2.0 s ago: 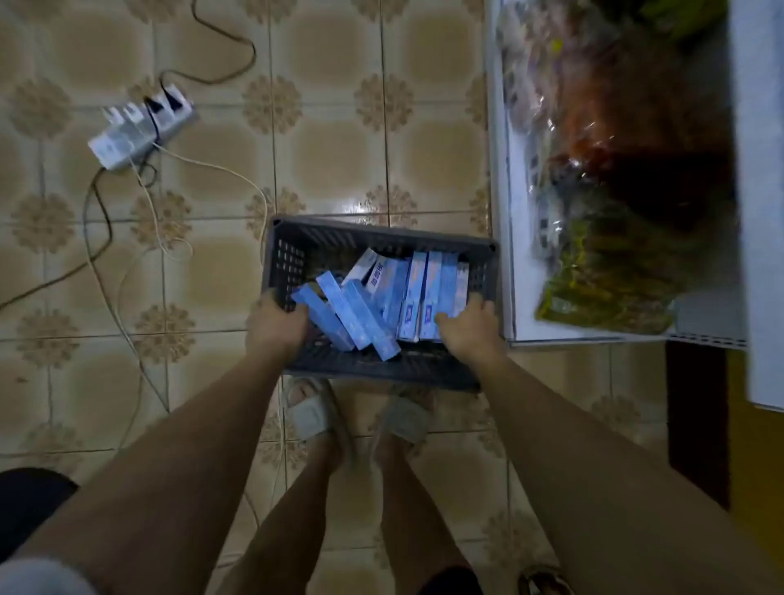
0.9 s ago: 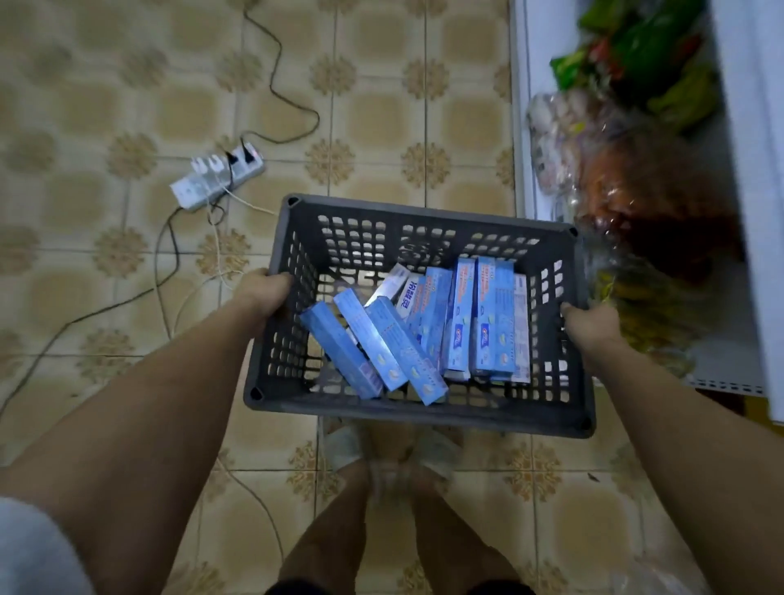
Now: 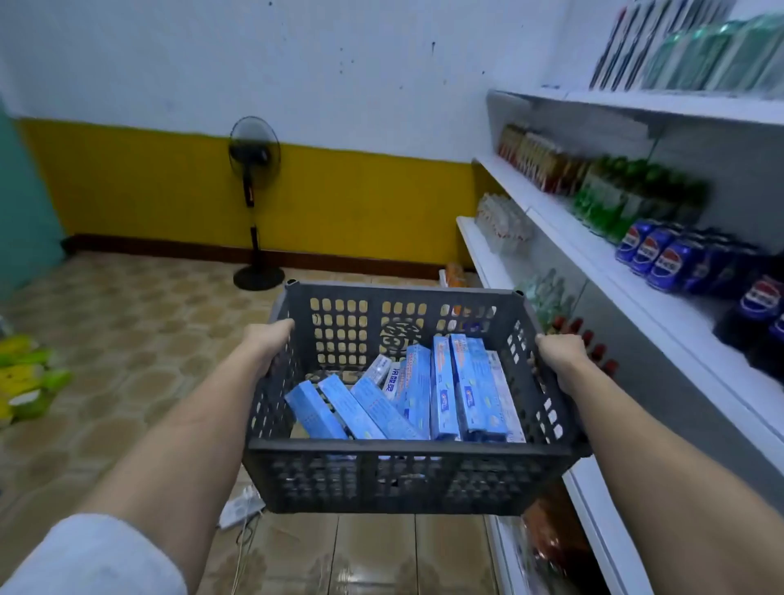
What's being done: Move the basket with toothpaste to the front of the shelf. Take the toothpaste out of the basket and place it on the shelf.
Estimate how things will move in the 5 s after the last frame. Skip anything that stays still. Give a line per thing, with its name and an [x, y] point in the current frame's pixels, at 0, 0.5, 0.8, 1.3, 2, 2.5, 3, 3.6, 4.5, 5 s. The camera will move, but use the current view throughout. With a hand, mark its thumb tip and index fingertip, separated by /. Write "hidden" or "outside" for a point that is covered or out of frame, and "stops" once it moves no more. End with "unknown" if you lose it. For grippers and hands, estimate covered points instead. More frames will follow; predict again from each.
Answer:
dark gray plastic basket: [410, 399] [419, 322] [409, 289] [392, 252] [394, 219] [388, 216] [412, 236] [424, 288] [429, 294] [426, 301]
left hand: [292, 324]/[285, 340] [332, 254]/[328, 268] [339, 235]/[333, 247] [341, 207]/[334, 219] [352, 187]/[346, 198] [362, 187]/[358, 195] [403, 211]/[398, 216] [427, 270]/[423, 272] [428, 281]/[430, 282] [422, 311]/[424, 313]
right hand: [539, 341]/[532, 352] [517, 276]/[514, 282] [491, 252]/[487, 258] [454, 224]/[455, 233] [442, 199]/[448, 204] [429, 210]/[426, 210] [443, 241]/[440, 239] [433, 301]/[435, 299] [435, 304]/[438, 308] [424, 317]/[425, 321]

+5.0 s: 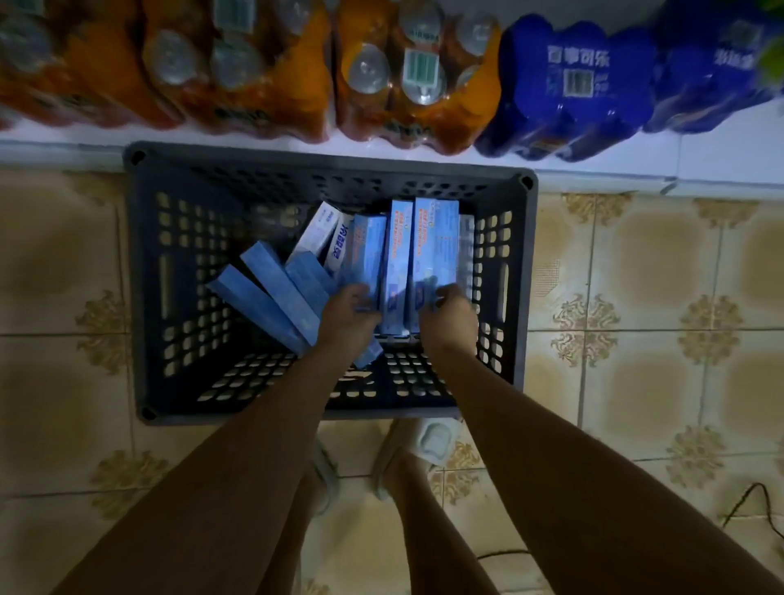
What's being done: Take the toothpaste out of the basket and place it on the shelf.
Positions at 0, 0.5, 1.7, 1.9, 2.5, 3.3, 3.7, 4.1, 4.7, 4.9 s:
left hand: [379, 310]/[375, 295] [400, 268]/[388, 271] [393, 189]/[464, 223] unknown
right hand: [428, 301]/[435, 296] [412, 297]/[419, 291] [629, 406]/[542, 299] unknown

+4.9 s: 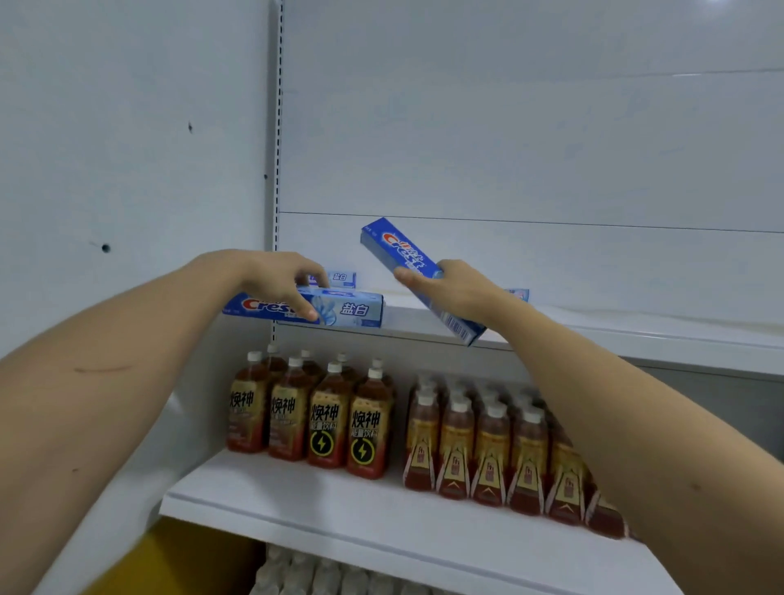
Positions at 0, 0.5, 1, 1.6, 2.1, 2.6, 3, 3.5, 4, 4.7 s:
blue Crest toothpaste box: [304, 305] [282, 257] [296, 271] stops
blue Crest toothpaste box: [423, 281] [389, 251] [394, 277] [388, 282] stops
left hand: [319, 313]/[327, 289] [293, 264]/[298, 249] [300, 277]/[309, 264] [314, 272]/[321, 259] [355, 228]/[352, 241] [343, 242]/[365, 253] [337, 399]/[369, 398] outside outside outside
right hand: [398, 265]/[426, 288] [373, 247]/[392, 249] [390, 279]/[394, 271] [391, 273]/[394, 263] [390, 240]/[397, 251] [435, 254]/[422, 262] [422, 430]/[402, 417] outside outside outside

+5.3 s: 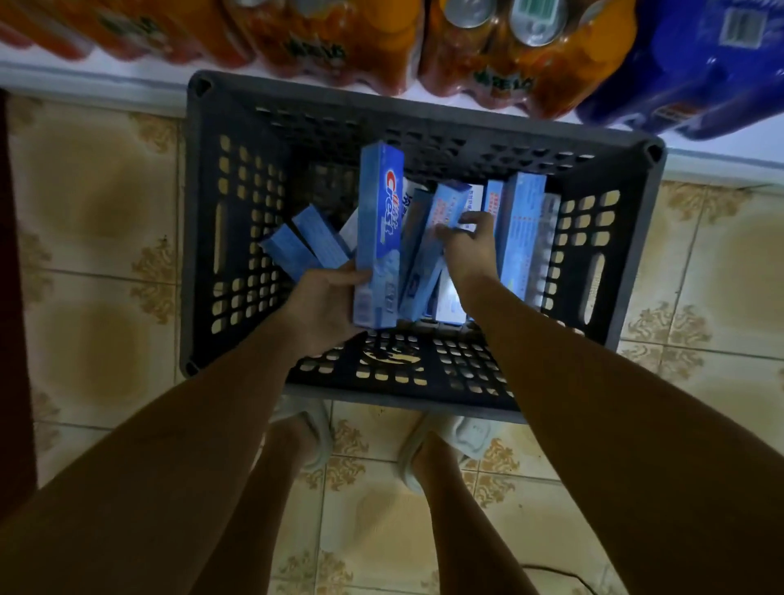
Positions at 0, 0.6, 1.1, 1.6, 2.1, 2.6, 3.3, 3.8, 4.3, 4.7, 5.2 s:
blue Crest toothpaste box: [380, 236] [361, 238] [297, 209] hidden hidden hidden hidden hidden hidden hidden hidden
blue Crest toothpaste box: [432, 252] [439, 255] [551, 240] hidden hidden hidden hidden hidden hidden hidden hidden
left hand: [375, 275]/[390, 258] [367, 242]/[383, 251] [368, 278]/[369, 246] unknown
right hand: [440, 229]/[455, 225] [450, 205]/[432, 214] outside/[525, 82] unknown

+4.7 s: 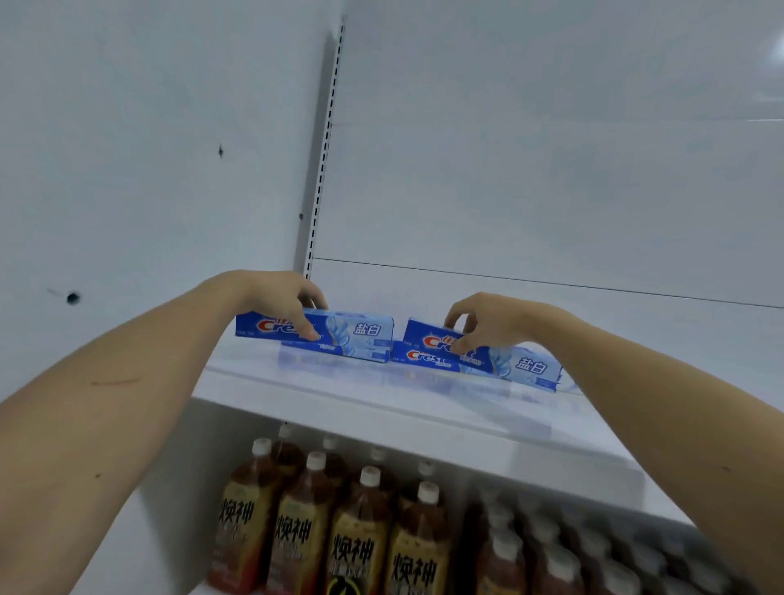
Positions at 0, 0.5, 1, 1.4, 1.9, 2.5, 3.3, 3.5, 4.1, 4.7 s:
blue Crest toothpaste box: [315, 330] [314, 345] stops
blue Crest toothpaste box: [481, 355] [455, 365] stops
left hand: [317, 338]/[324, 319] [315, 353]/[328, 336] [345, 335]/[348, 322] [405, 347]/[389, 340] [409, 420]/[459, 423] outside outside unknown
right hand: [446, 347]/[447, 330] [428, 361]/[431, 345] [446, 325]/[459, 329] [506, 329]/[496, 341] [684, 473]/[587, 440] outside outside unknown

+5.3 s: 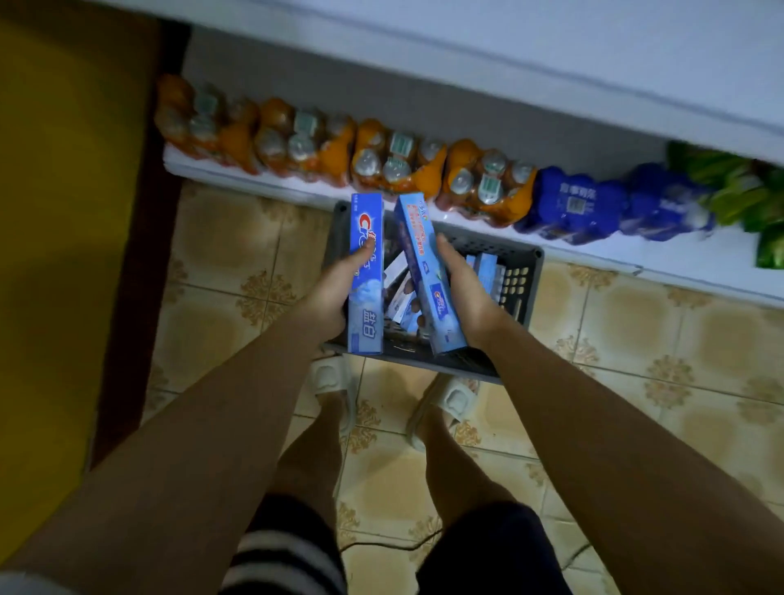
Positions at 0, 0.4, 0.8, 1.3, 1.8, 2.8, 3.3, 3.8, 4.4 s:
blue Crest toothpaste box: [366, 272] [275, 198] outside hidden hidden hidden hidden hidden hidden
blue Crest toothpaste box: [430, 272] [460, 220] hidden hidden hidden hidden hidden hidden hidden
left hand: [379, 240]/[388, 261] [286, 110]/[332, 165] unknown
right hand: [436, 240]/[409, 274] [497, 111]/[406, 205] unknown

